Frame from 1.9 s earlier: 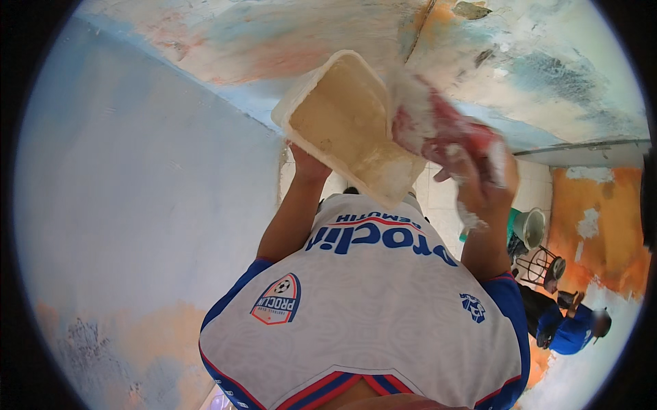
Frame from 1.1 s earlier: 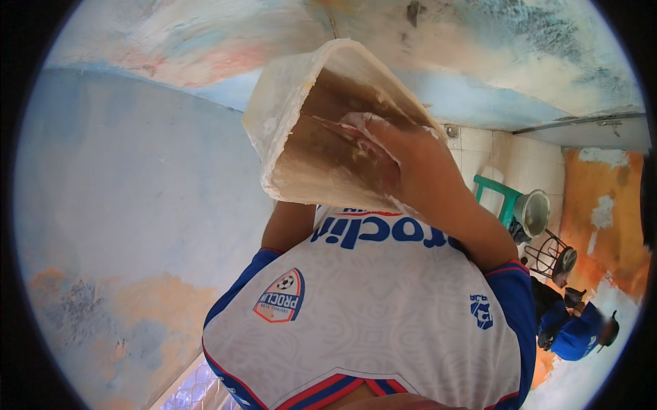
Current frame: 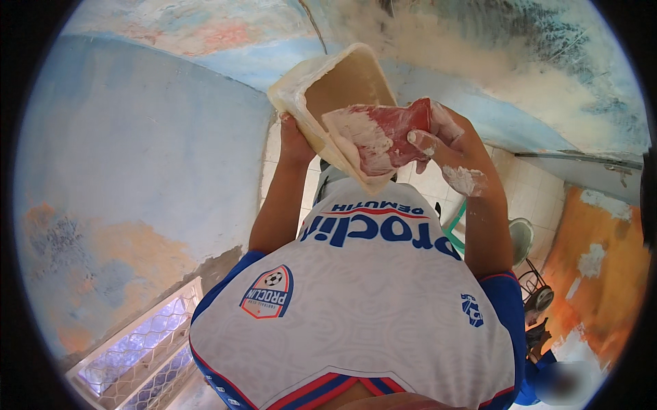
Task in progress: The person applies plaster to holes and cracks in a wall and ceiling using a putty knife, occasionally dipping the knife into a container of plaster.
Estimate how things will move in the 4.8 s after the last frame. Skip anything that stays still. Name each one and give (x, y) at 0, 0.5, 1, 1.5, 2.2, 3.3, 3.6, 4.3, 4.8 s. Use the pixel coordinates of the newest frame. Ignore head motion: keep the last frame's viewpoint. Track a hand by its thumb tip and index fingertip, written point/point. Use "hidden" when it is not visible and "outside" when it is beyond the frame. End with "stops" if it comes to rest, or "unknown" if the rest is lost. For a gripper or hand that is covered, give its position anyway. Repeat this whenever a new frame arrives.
cream plastic plaster tub: (333, 105) (305, 118) (261, 98) (232, 99) (232, 97) (235, 91) (239, 97) (224, 107) (229, 103)
red putty knife: (378, 135) (390, 78) (351, 67) (351, 45) (349, 44) (381, 75) (348, 63) (347, 48) (346, 3)
left hand: (276, 115)/(310, 86) (257, 125)/(278, 106) (221, 102)/(243, 90) (200, 99)/(221, 90) (201, 95)/(221, 87) (208, 85)/(233, 77) (206, 93)/(229, 87) (194, 107)/(214, 100) (201, 102)/(221, 96)
right hand: (412, 131)/(402, 114) (409, 85)/(401, 68) (356, 68)/(360, 61) (351, 44)/(357, 41) (337, 49)/(353, 43) (382, 82)/(385, 80) (349, 63)/(353, 60) (347, 45)/(345, 48) outside

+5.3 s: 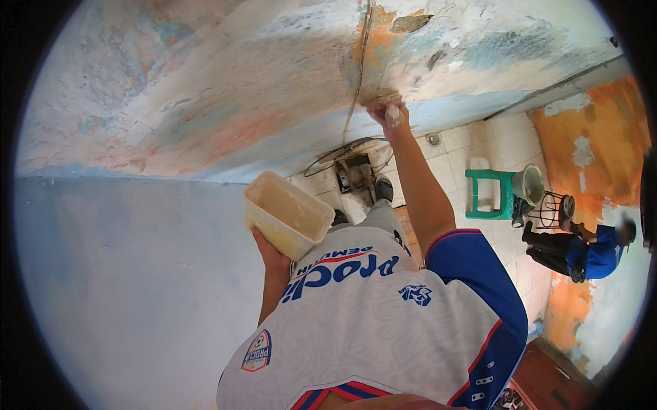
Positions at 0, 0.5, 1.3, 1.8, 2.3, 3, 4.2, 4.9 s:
red putty knife: (382, 104) (393, 110) (381, 111) (398, 83) (409, 66) (401, 60) (397, 61) (426, 34)
right hand: (387, 96)/(383, 97) (409, 95)/(393, 106) (392, 98)/(381, 105) (414, 85)/(403, 86) (430, 61)/(417, 54) (422, 60)/(411, 57) (409, 47)/(397, 47) (448, 32)/(429, 29)

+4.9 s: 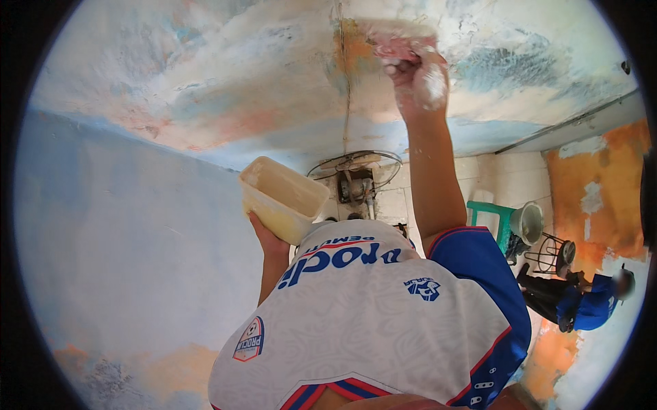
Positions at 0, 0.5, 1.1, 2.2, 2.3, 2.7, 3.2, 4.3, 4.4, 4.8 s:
cream plastic plaster tub: (283, 199) (285, 202) (286, 206) hidden hidden (286, 209) (283, 205) (267, 171) stops
red putty knife: (400, 44) (388, 122) (389, 116) (377, 60) (401, 17) (380, 114) (388, 51) (394, 70) (415, 49) (394, 103)
right hand: (421, 42)/(405, 40) (391, 119)/(389, 121) (405, 112)/(392, 112) (390, 48)/(383, 52) (427, 29)/(417, 30) (384, 110)/(378, 110) (413, 57)/(404, 51) (417, 58)/(411, 60) (436, 46)/(426, 46) (406, 100)/(401, 104)

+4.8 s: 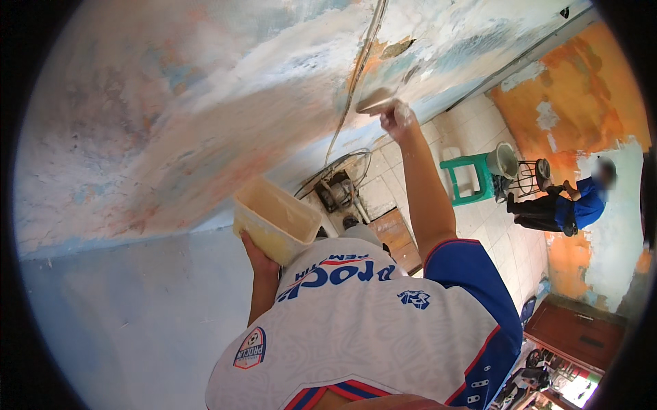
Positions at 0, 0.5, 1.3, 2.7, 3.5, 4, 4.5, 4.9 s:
cream plastic plaster tub: (275, 220) (263, 228) (265, 230) (272, 229) (276, 229) (288, 231) (302, 227) (317, 221)
red putty knife: (380, 107) (393, 112) (372, 122) (368, 136) (382, 139) (414, 61) (371, 130) (421, 66)
left hand: (243, 232)/(257, 217) (232, 243)/(246, 225) (235, 242)/(248, 225) (240, 241)/(254, 225) (245, 241)/(259, 225) (259, 247)/(271, 228) (276, 247)/(282, 227) (293, 242)/(296, 222)
right hand: (390, 101)/(387, 106) (410, 106)/(404, 110) (386, 113)/(385, 116) (382, 125)/(381, 129) (390, 133)/(387, 134) (429, 58)/(426, 63) (377, 122)/(379, 126) (435, 76)/(435, 80)

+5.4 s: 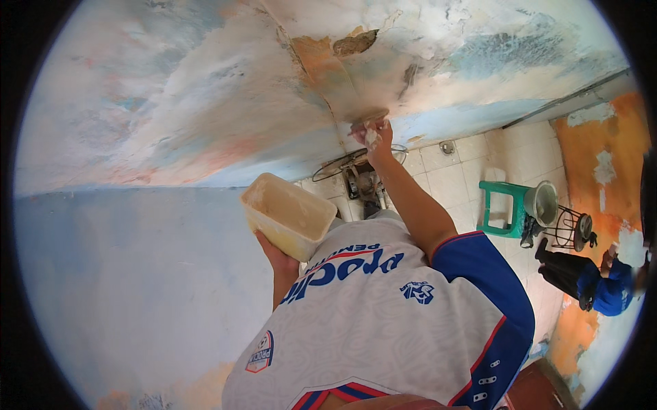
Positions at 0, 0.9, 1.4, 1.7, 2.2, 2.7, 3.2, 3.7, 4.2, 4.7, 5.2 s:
cream plastic plaster tub: (286, 215) (291, 214) (289, 209) (271, 210) (243, 211) (243, 212) (243, 214) (244, 215) (240, 212) stops
red putty knife: (368, 126) (364, 107) (389, 134) (376, 131) (366, 87) (358, 96) (375, 142) (334, 85) (369, 120) (377, 136) (376, 85)
right hand: (366, 121)/(371, 123) (367, 92)/(370, 96) (391, 137)/(388, 134) (382, 124)/(374, 129) (392, 88)/(377, 79) (377, 78)/(369, 81) (388, 134)/(381, 137) (358, 86)/(340, 80) (380, 113)/(377, 116) (397, 137)/(389, 136) (400, 83)/(389, 75)

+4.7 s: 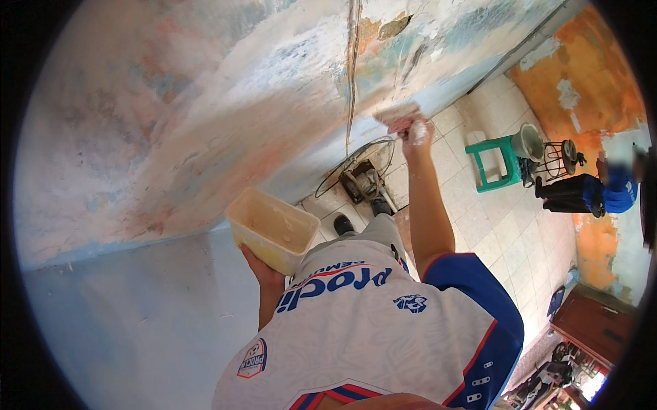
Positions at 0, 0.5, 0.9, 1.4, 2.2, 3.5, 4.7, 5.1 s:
cream plastic plaster tub: (271, 230) (274, 231) (274, 226) (274, 221) (270, 222) hidden (334, 213) (333, 213)
red putty knife: (398, 118) (405, 66) (392, 129) (431, 31) (405, 13) (430, 82) (381, 120) (406, 41)
right hand: (416, 115)/(410, 115) (426, 61)/(415, 56) (404, 110)/(401, 117) (460, 21)/(443, 29) outside (454, 83)/(443, 80) (390, 114)/(386, 118) (437, 41)/(427, 39)

